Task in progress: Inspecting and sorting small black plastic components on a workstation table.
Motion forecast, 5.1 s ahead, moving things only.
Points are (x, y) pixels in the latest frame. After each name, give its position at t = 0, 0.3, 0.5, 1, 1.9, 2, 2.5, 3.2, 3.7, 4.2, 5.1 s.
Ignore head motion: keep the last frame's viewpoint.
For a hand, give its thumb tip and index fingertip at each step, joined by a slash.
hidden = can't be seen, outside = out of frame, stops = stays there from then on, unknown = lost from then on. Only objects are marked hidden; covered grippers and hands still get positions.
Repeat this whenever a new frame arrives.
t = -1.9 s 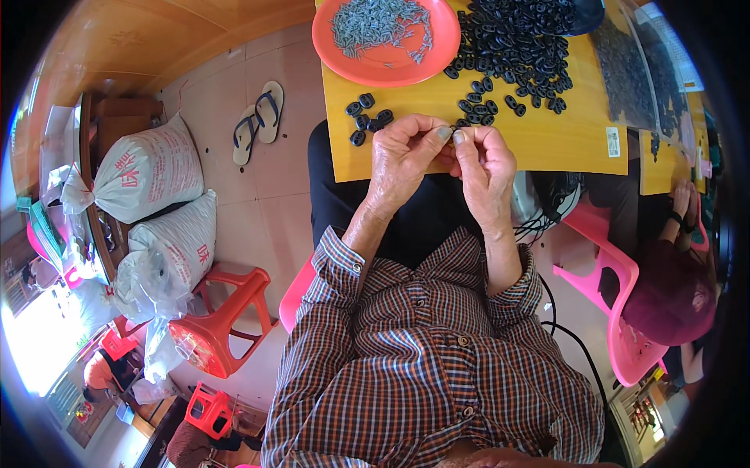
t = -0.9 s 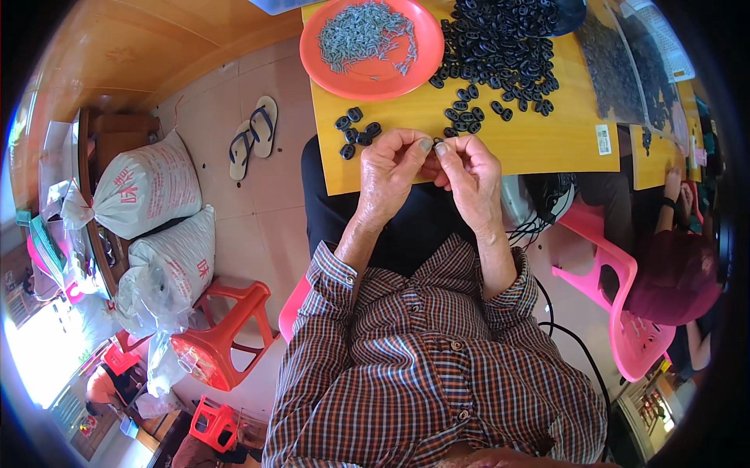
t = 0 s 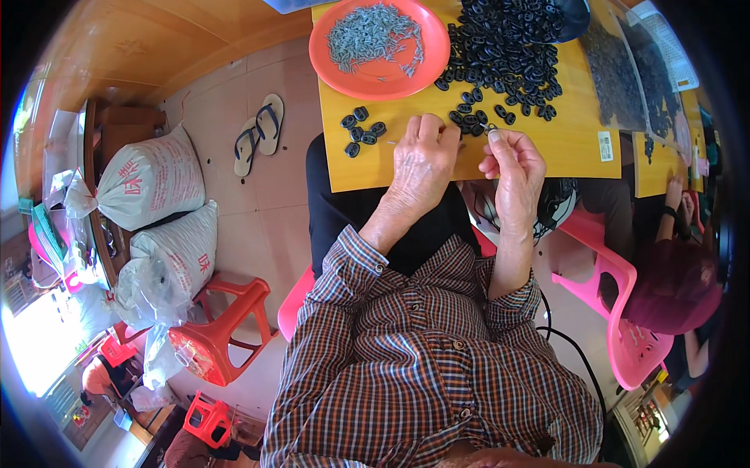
small black plastic insert: (490, 131) (486, 132) (482, 135) (473, 137) (473, 136) (472, 137) (467, 138) (461, 140) (457, 142) (456, 143) hidden
left hand: (454, 146)/(452, 132) (453, 138)/(451, 128) (441, 127)/(444, 125) (442, 142)/(445, 122) (447, 145)/(452, 131) (447, 145)/(452, 131) (440, 143)/(444, 121) (441, 145)/(446, 124) (444, 149)/(449, 126) stops
right hand: (496, 133)/(491, 139) (492, 135)/(486, 140) (488, 136)/(483, 142) (481, 139)/(475, 146) (480, 137)/(473, 140) unknown

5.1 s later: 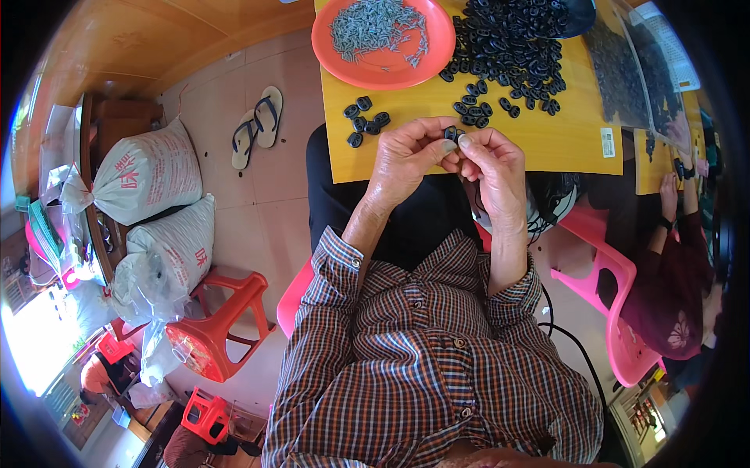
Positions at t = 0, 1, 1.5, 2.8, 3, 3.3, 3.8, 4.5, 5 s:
left hand: (448, 145)/(454, 122) (448, 148)/(456, 126) (446, 145)/(451, 125) (448, 151)/(455, 131) (448, 152)/(457, 132) (449, 154)/(459, 137) (449, 145)/(455, 123) (452, 145)/(461, 127) (449, 143)/(460, 128)

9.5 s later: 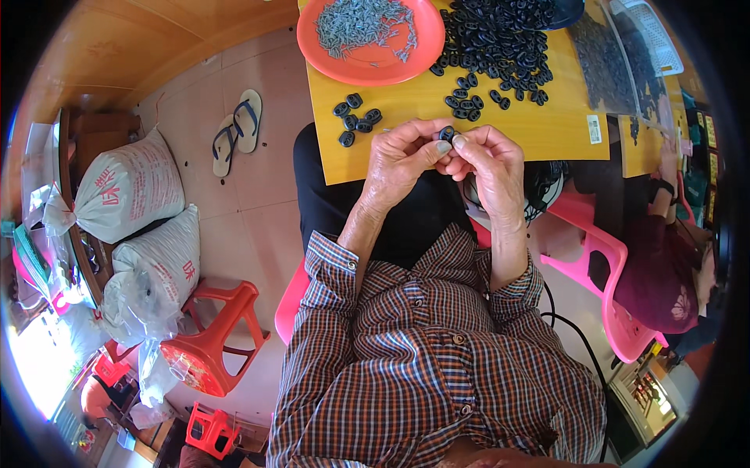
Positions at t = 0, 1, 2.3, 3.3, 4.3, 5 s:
left hand: (444, 146)/(449, 125) (439, 144)/(445, 126) (449, 148)/(454, 122) (447, 147)/(451, 125) (445, 145)/(448, 120) (358, 127)/(354, 108)
right hand: (462, 138)/(457, 145) (460, 137)/(457, 140) (459, 139)/(457, 143) (463, 140)/(458, 127) (461, 135)/(453, 126) (459, 138)/(454, 135)

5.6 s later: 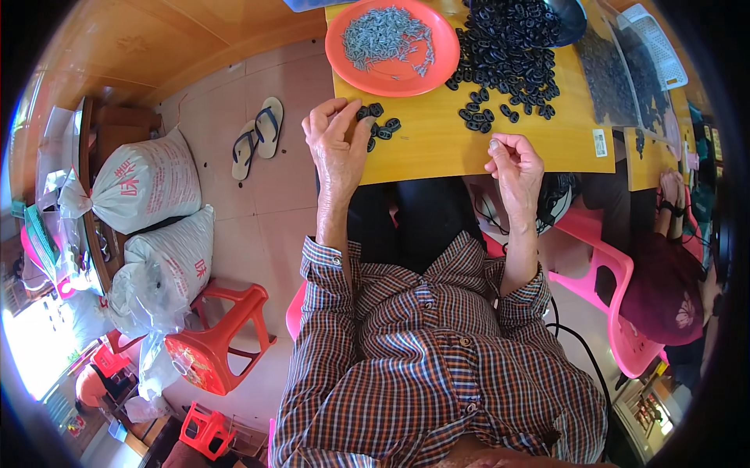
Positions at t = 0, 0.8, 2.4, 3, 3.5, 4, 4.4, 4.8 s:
left hand: (367, 122)/(359, 105) (340, 126)/(335, 110) (425, 149)/(427, 143) (436, 146)/(441, 134) stops
right hand: (495, 143)/(492, 138) (491, 136)/(490, 131) (462, 157)/(466, 152) (491, 137)/(493, 132) (501, 101)/(500, 92) (502, 108)/(496, 98) (488, 98)/(489, 92) (483, 98)/(484, 93)

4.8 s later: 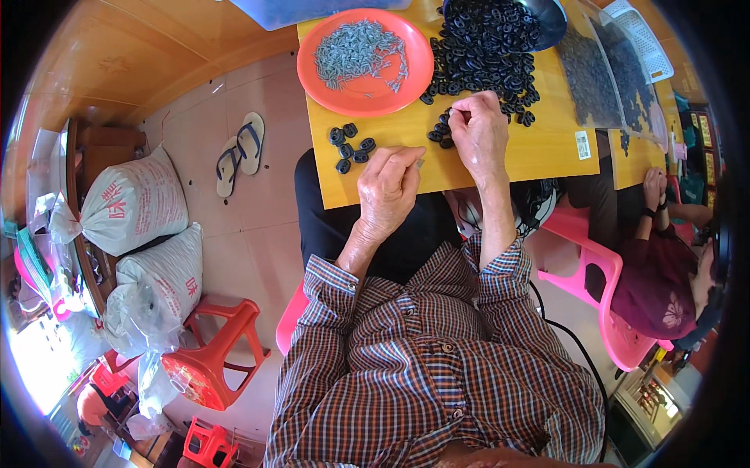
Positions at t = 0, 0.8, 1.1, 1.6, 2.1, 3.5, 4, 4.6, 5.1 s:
small black plastic insert: hidden (440, 125) (438, 152) (434, 160) (431, 161) (429, 160) (430, 158) (431, 163) (434, 163)
right hand: (459, 109)/(460, 104) (448, 129)/(446, 124) (444, 156)/(440, 142) (441, 166)/(440, 152) (438, 167)/(437, 153) (437, 168)/(437, 164) (439, 165)/(440, 164) (437, 169)/(436, 173) (441, 169)/(440, 175)

